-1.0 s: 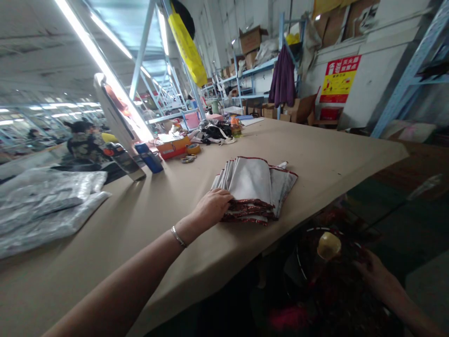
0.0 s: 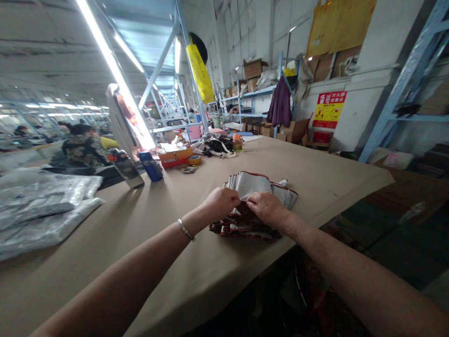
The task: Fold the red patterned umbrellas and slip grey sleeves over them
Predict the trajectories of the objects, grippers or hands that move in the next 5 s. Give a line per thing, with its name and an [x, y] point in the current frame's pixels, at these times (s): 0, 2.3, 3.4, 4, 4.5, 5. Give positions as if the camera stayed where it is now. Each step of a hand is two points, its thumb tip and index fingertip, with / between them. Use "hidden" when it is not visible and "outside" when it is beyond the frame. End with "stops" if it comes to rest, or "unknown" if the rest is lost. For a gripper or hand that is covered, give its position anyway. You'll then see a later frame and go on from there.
red patterned fabric sleeve with grey lining: [251, 189] [318, 266] [350, 294] hidden hidden hidden
red patterned fabric sleeve with grey lining: hidden [255, 196] [255, 196] [254, 191] [252, 187] [287, 201]
left hand: [236, 201]/[236, 207] [313, 273]/[308, 254] [235, 215]/[241, 214] [235, 208]/[237, 212] [239, 200]/[240, 202] [269, 214]/[263, 214]

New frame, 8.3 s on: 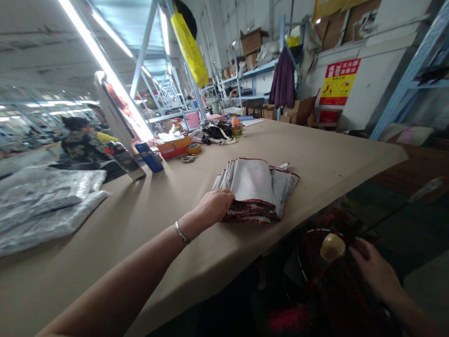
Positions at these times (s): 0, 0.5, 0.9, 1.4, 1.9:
red patterned fabric sleeve with grey lining: [253, 181] [252, 174] [252, 174] [255, 180] [285, 202]
left hand: [231, 202]/[233, 207] [233, 188]/[235, 190] [237, 188]/[238, 191] [244, 199]/[247, 204] [257, 225]/[256, 226]
right hand: [352, 248]/[353, 243] [246, 186]/[247, 188] [267, 188]/[263, 192] [252, 199]/[263, 209] [315, 234]/[305, 220]

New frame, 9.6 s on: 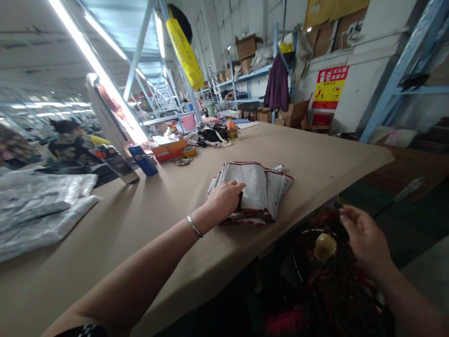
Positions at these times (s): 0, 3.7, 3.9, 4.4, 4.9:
red patterned fabric sleeve with grey lining: [246, 185] [341, 279] hidden hidden hidden
left hand: [237, 194]/[242, 193] [226, 209]/[226, 212] [223, 206]/[224, 209] [229, 199]/[227, 205] [240, 207]/[241, 202]
right hand: [340, 222]/[339, 215] [354, 259]/[353, 257] [340, 210]/[334, 203] [249, 198]/[247, 203] [243, 206]/[250, 209]

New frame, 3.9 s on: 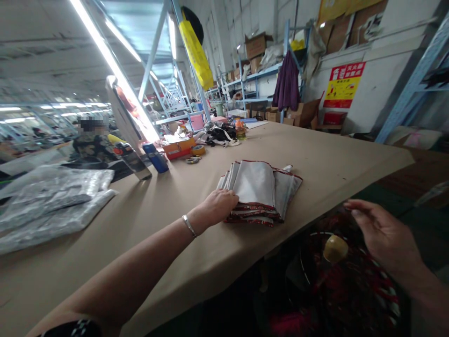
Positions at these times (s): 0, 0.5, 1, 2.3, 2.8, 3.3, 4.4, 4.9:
red patterned fabric sleeve with grey lining: [255, 183] [253, 179] [253, 182] outside [330, 260] [333, 258] [324, 237] [344, 268]
left hand: [232, 204]/[233, 207] [238, 197]/[236, 202] [249, 204]/[250, 199] [336, 289]/[318, 299] [319, 245]/[319, 256] [321, 247]/[318, 245] [314, 249]/[313, 243] [237, 207]/[240, 207]
right hand: [353, 212]/[346, 205] [257, 196]/[255, 201] [252, 204]/[258, 207] [377, 309]/outside [329, 248]/[322, 257] [327, 253]/[320, 260] [341, 250]/[333, 252] unknown

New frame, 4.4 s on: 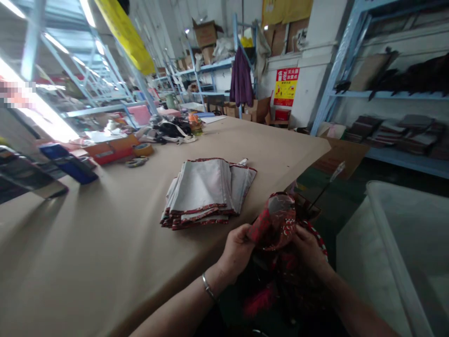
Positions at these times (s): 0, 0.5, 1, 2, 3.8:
red patterned fabric sleeve with grey lining: [275, 223] [292, 244] [306, 261] hidden hidden
red patterned fabric sleeve with grey lining: [200, 185] [200, 185] [200, 185] [196, 188] [278, 236]
left hand: [265, 237]/[265, 232] [183, 214]/[187, 213] [179, 217]/[186, 217] [178, 212]/[186, 214] [273, 228]/[272, 231]

